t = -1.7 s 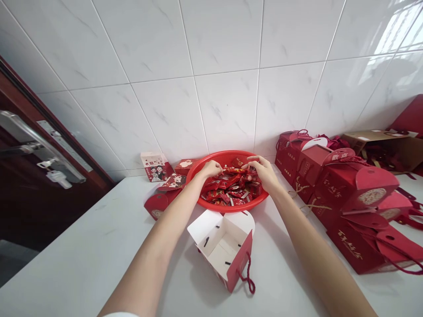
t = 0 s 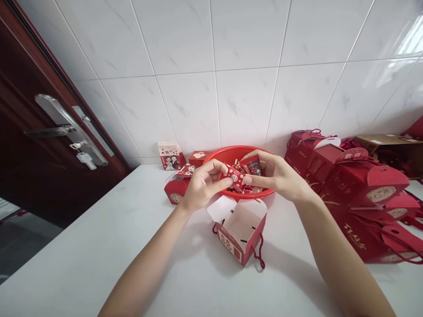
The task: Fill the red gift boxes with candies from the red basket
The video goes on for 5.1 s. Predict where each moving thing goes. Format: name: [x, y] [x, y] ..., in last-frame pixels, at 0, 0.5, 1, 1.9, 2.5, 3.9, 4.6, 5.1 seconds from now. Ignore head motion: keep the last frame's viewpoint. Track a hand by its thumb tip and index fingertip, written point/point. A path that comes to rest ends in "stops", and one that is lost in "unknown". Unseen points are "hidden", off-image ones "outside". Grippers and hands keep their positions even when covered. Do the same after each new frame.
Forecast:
red candy packet with white dots: [235, 177] [239, 231] stops
dark red candy packet: [254, 168] [246, 187] [237, 242] stops
left hand: [235, 179]/[225, 176] [225, 237]/[230, 225] [224, 240]/[226, 227] [234, 194]/[235, 191] [229, 190]/[229, 186] [239, 195]/[248, 196] [240, 173]/[239, 174] [235, 164]/[241, 162]
right hand: [243, 180]/[241, 167] [244, 196]/[233, 185] [246, 206]/[236, 197] [251, 175]/[248, 175] stops

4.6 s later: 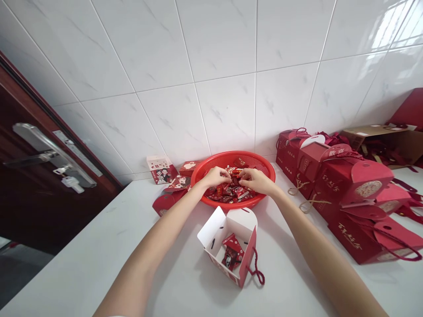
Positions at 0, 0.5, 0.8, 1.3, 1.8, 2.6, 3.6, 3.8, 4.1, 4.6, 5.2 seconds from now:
red plastic basket of candies: [233, 180] [233, 180] [233, 180] [233, 180] [233, 180] [233, 180] [227, 175] [231, 171] [233, 170] [234, 181] [234, 181]
red candy packet with cream emblem: hidden hidden hidden hidden [238, 177] [239, 177] [242, 176] [242, 170] [243, 168] [252, 167] [235, 282]
red candy packet with round floral pattern: hidden hidden hidden hidden hidden hidden hidden [238, 205] [261, 239] stops
left hand: [231, 181]/[230, 182] [225, 172]/[231, 169] [229, 206]/[236, 206] [230, 184]/[236, 180] [237, 180]/[239, 171] [234, 185]/[239, 183] [234, 198]/[238, 192] [234, 192]/[239, 191] [233, 190]/[242, 188] [261, 215]/[270, 222] [229, 268]/[235, 261]
right hand: [241, 182]/[239, 180] [241, 182]/[239, 181] [242, 182]/[239, 180] [243, 179]/[239, 176] [238, 183]/[236, 176] [241, 174]/[247, 176] [242, 175]/[245, 176] [240, 169]/[246, 171] [241, 164]/[246, 166] [250, 160]/[256, 162] [236, 282]/[235, 284]

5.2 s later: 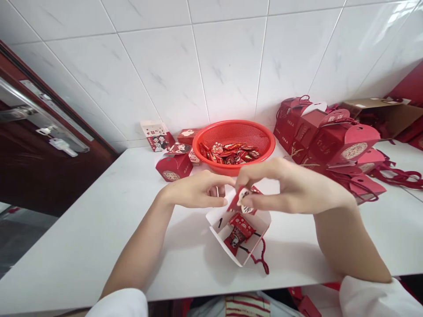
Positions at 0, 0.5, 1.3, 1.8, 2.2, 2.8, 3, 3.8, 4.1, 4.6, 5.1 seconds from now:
red gift box with cord handles: [239, 231] [239, 231] [239, 231] [219, 214] [221, 214] [217, 214] [217, 213] [225, 212] [222, 222] [233, 226] [227, 217]
red candy packet with cream emblem: [243, 202] [204, 231] [204, 231] [204, 231] hidden hidden hidden hidden hidden hidden hidden
left hand: [232, 205]/[236, 202] [210, 193]/[221, 187] [216, 186]/[226, 177] [221, 184]/[225, 181] [214, 216]/[219, 207] [225, 204]/[221, 179] [225, 204]/[225, 185] [233, 200]/[221, 190] [236, 204]/[221, 189] [234, 204]/[234, 188] [225, 176]/[235, 159]
right hand: [243, 203]/[241, 206] [261, 181]/[256, 181] [238, 154]/[244, 141] [241, 201]/[246, 196] [242, 195]/[243, 184] [235, 211]/[237, 201] [232, 220]/[231, 206] [254, 225]/[253, 225] [263, 203]/[265, 195] [248, 198]/[249, 190] [247, 190]/[247, 187]

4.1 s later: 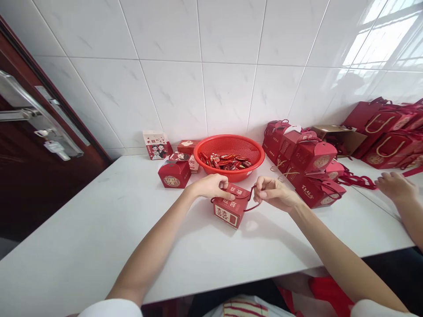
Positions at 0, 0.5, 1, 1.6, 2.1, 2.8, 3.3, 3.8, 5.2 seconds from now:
red gift box with cord handles: [231, 206] [240, 207] [236, 200] [272, 192] [388, 173] hidden hidden hidden hidden
red gift box with round gold emblem: [174, 173] [174, 173] [174, 173] [174, 173] [174, 173] [174, 173] [174, 173] [175, 173] [224, 216]
left hand: [236, 202]/[222, 190] [235, 201]/[234, 189] [234, 170]/[239, 161] [252, 190]/[258, 163] [229, 161]/[228, 160] [224, 161]/[223, 161] [184, 143]/[182, 141] [169, 164]/[172, 163] [204, 219]/[224, 192]
right hand: [260, 196]/[260, 191] [247, 194]/[248, 189] [246, 188]/[246, 186] [303, 157]/[301, 164] [412, 132]/[411, 142] [334, 148]/[337, 149] [324, 161]/[326, 164] [321, 140]/[322, 136] [237, 195]/[236, 197]

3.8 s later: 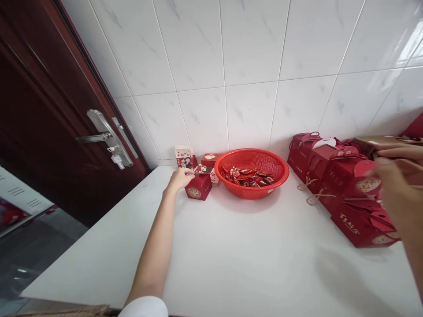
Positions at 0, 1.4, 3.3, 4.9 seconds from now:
red gift box with round gold emblem: [198, 185] [240, 237] [252, 225] [264, 233]
left hand: [194, 176]/[196, 175] [220, 235]/[242, 209] [234, 222]/[245, 199] [249, 238]/[258, 222]
right hand: [360, 161]/[362, 156] [255, 215]/[255, 216] [268, 236]/[256, 208] unknown

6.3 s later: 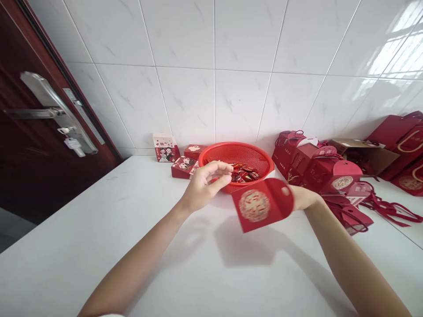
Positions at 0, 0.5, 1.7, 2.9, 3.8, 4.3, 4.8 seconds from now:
red gift box with round gold emblem: [261, 204] [236, 213] [232, 208] stops
left hand: [234, 178]/[234, 173] [235, 183]/[236, 185] [232, 185]/[235, 177] [236, 165]/[241, 162] [233, 175]/[239, 174] [238, 162]/[238, 159] [238, 152]/[237, 156]
right hand: [259, 221]/[245, 204] [234, 202]/[233, 206] [240, 169]/[236, 166] [249, 153]/[248, 153] [248, 153]/[250, 154] [249, 153]/[251, 153] [251, 152]/[253, 152]

